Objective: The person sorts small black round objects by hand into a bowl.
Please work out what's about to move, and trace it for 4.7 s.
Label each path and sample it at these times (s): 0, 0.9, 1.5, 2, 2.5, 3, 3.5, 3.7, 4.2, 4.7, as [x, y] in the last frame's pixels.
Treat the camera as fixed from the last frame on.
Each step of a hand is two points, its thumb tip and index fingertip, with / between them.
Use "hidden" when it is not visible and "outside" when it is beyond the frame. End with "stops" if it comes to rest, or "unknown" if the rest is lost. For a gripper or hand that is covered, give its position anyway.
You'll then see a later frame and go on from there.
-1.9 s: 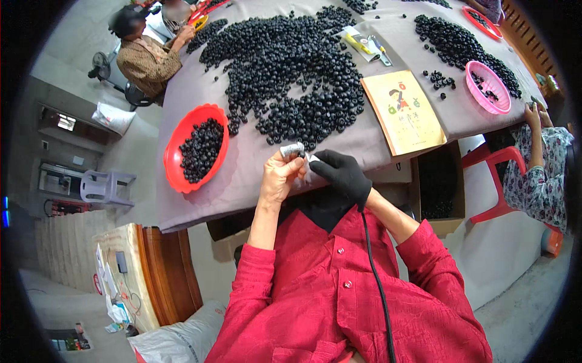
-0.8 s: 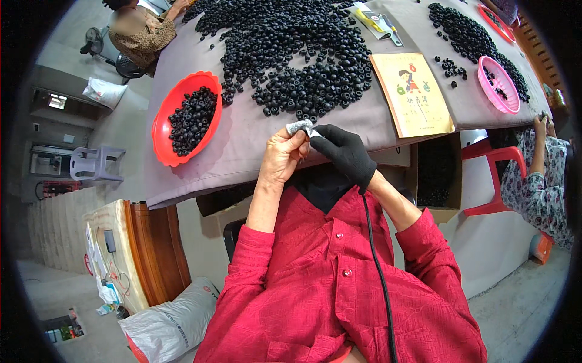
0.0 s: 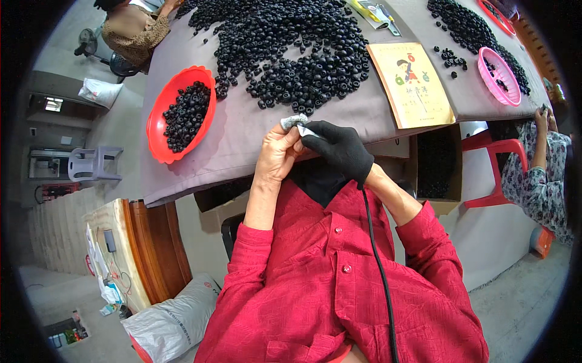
small metal trimming blade: [306, 131] [304, 133] [305, 129] [303, 135] [304, 132] [311, 124] [311, 125] [308, 127] [314, 119] [314, 120]
small black round bead: [298, 125] [296, 128] [297, 127] [295, 130] [295, 130] [280, 127] [211, 119] hidden hidden hidden
left hand: [295, 127]/[300, 121] [295, 129]/[302, 125] [298, 130]/[304, 123] [295, 131]/[301, 123] [295, 132]/[301, 125] [275, 130]/[280, 123] [211, 121]/[210, 114] [186, 108]/[178, 103] [306, 117]/[303, 108] [308, 112]/[306, 106]
right hand: [309, 139]/[306, 127] [308, 140]/[304, 133] [309, 137]/[305, 131] [308, 142]/[303, 131] [309, 139]/[304, 131] [315, 131]/[312, 126] [314, 132]/[311, 127] [314, 133]/[310, 127] [317, 127]/[313, 122] [318, 127]/[313, 120]

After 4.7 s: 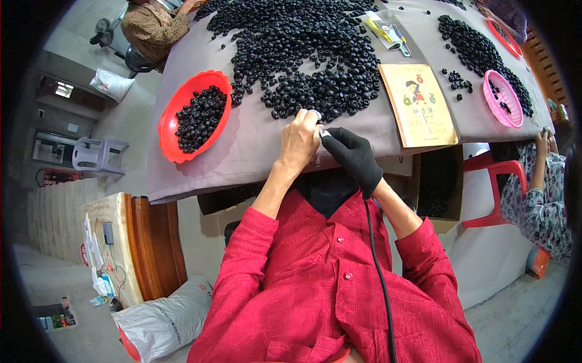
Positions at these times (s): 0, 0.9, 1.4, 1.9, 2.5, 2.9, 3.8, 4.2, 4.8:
small metal trimming blade: [324, 133] [323, 136] [317, 141] stops
left hand: [318, 125]/[316, 119] [306, 134]/[311, 131] [308, 137]/[313, 131] [309, 138]/[313, 134] stops
right hand: [327, 140]/[322, 133] [324, 144]/[322, 136] [321, 149]/[318, 137] [321, 150]/[318, 138] [320, 151]/[316, 140] stops

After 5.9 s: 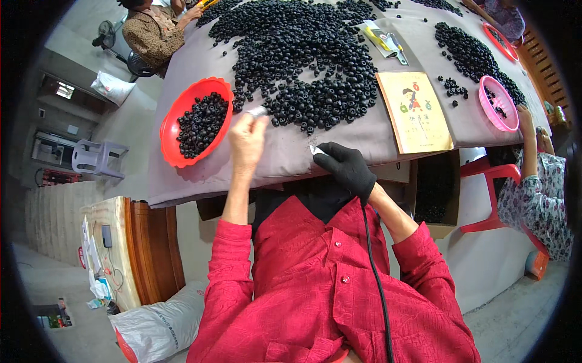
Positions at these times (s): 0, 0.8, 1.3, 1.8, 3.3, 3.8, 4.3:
left hand: [264, 119]/[261, 119] [312, 134]/[310, 123] [310, 137]/[310, 136] [312, 144]/[318, 140] stops

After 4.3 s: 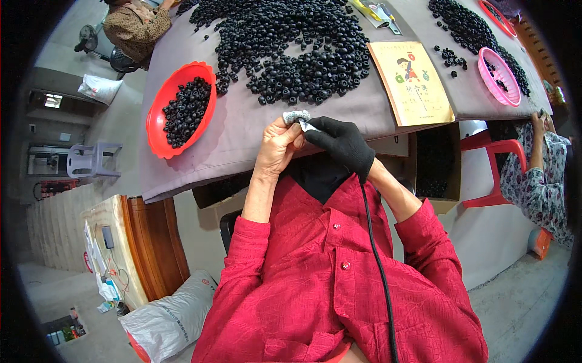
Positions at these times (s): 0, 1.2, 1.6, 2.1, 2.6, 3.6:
small metal trimming blade: [307, 127] [307, 126] [307, 126] [307, 127] [309, 122] [314, 115]
small black round bead: hidden hidden [291, 100] [292, 99] [304, 112] [307, 117]
left hand: [299, 122]/[305, 118] [276, 110]/[273, 100] [296, 106]/[287, 98] [293, 100]/[286, 96] [302, 110]/[303, 107] [304, 119]/[308, 116]
right hand: [311, 134]/[308, 125] [311, 135]/[310, 124] [312, 135]/[310, 125] [311, 135]/[310, 126] [312, 129]/[310, 125] [318, 123]/[313, 121]

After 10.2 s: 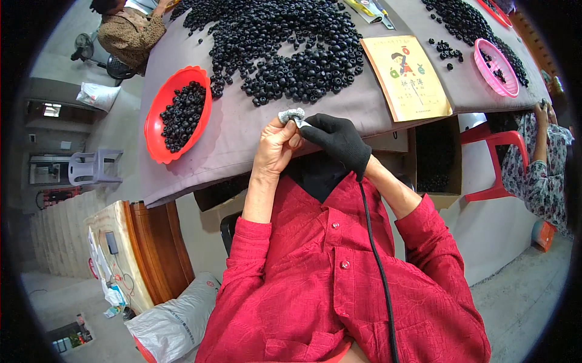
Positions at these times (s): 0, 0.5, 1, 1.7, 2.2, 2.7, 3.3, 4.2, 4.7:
small metal trimming blade: [302, 123] [302, 121] [303, 122] [312, 113] [310, 113] [309, 115] [308, 114] [309, 115] [303, 122]
small black round bead: [293, 119] [294, 118] [189, 120] hidden hidden hidden hidden hidden hidden
small black round bead: hidden hidden hidden hidden [290, 100] [292, 103] [301, 113] [301, 118] [294, 117]
left hand: [292, 120]/[298, 114] [291, 120]/[300, 115] [190, 118]/[189, 114] [300, 105]/[294, 97] [295, 103]/[290, 93] [297, 107]/[292, 97] [302, 116]/[304, 108] [300, 119]/[304, 115] [292, 118]/[296, 111]
right hand: [306, 130]/[303, 127] [307, 128]/[304, 125] [308, 128]/[307, 124] [315, 118]/[311, 119] [313, 118]/[310, 119] [312, 122]/[309, 119] [311, 122]/[307, 123] [312, 122]/[308, 123] [308, 128]/[304, 122]

